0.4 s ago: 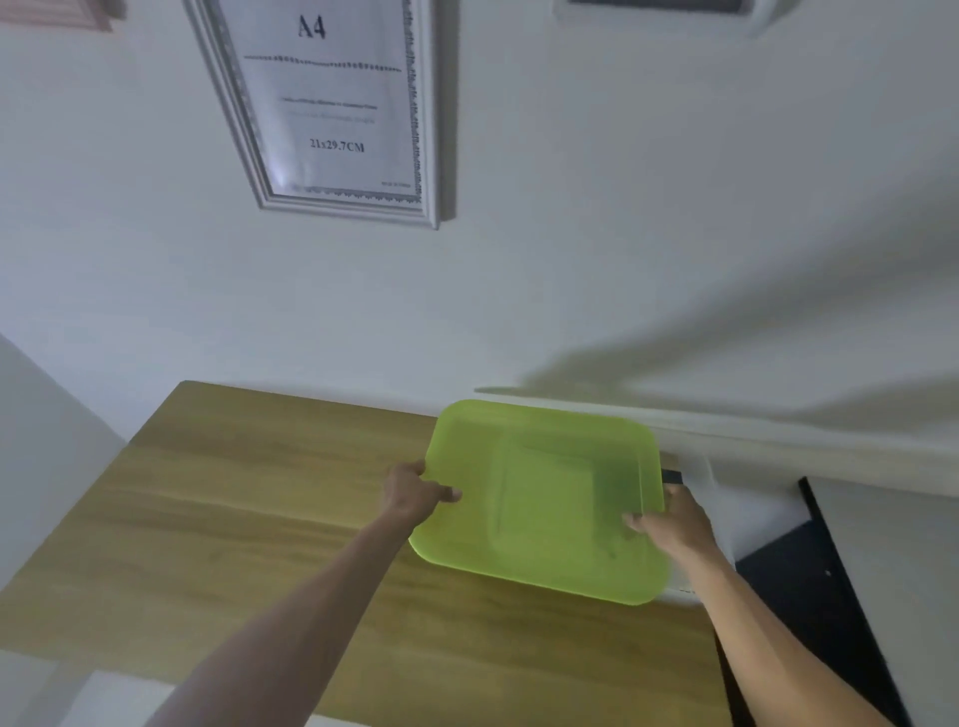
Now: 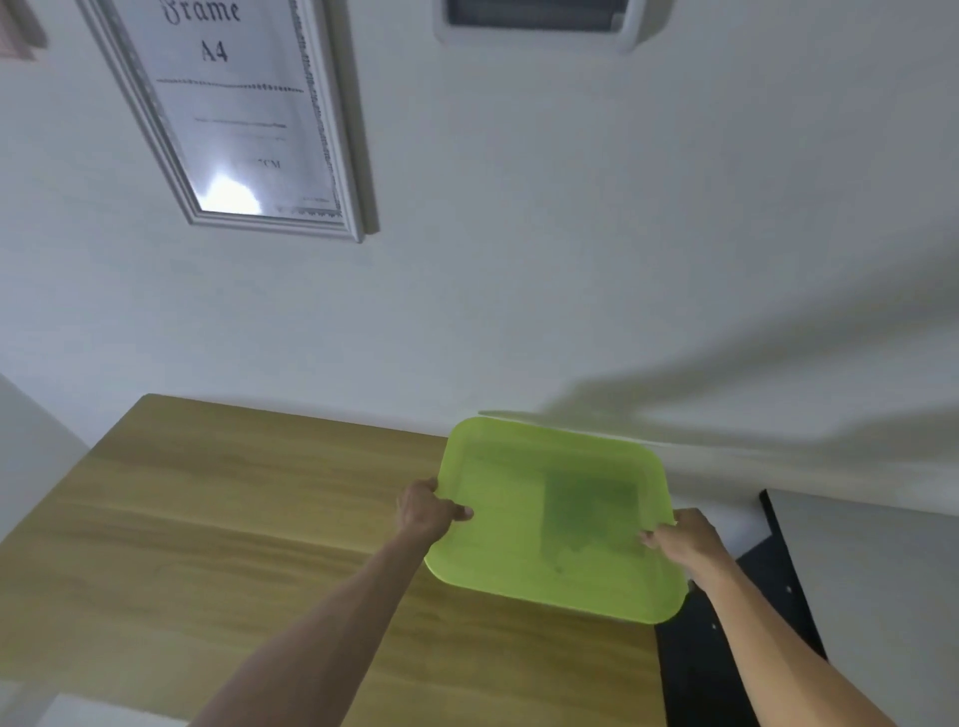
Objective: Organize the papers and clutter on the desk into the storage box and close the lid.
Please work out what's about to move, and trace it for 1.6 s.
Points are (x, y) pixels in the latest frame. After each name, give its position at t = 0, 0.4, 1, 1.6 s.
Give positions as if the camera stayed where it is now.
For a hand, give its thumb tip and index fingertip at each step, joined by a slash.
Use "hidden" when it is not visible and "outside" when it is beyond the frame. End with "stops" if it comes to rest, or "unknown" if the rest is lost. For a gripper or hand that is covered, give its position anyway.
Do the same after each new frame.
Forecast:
left hand: (476, 515)/(441, 490) (472, 524)/(430, 501) (470, 532)/(437, 512) (495, 511)/(464, 455)
right hand: (638, 538)/(652, 538) (635, 541)/(648, 540) (626, 550)/(663, 543) (600, 512)/(622, 466)

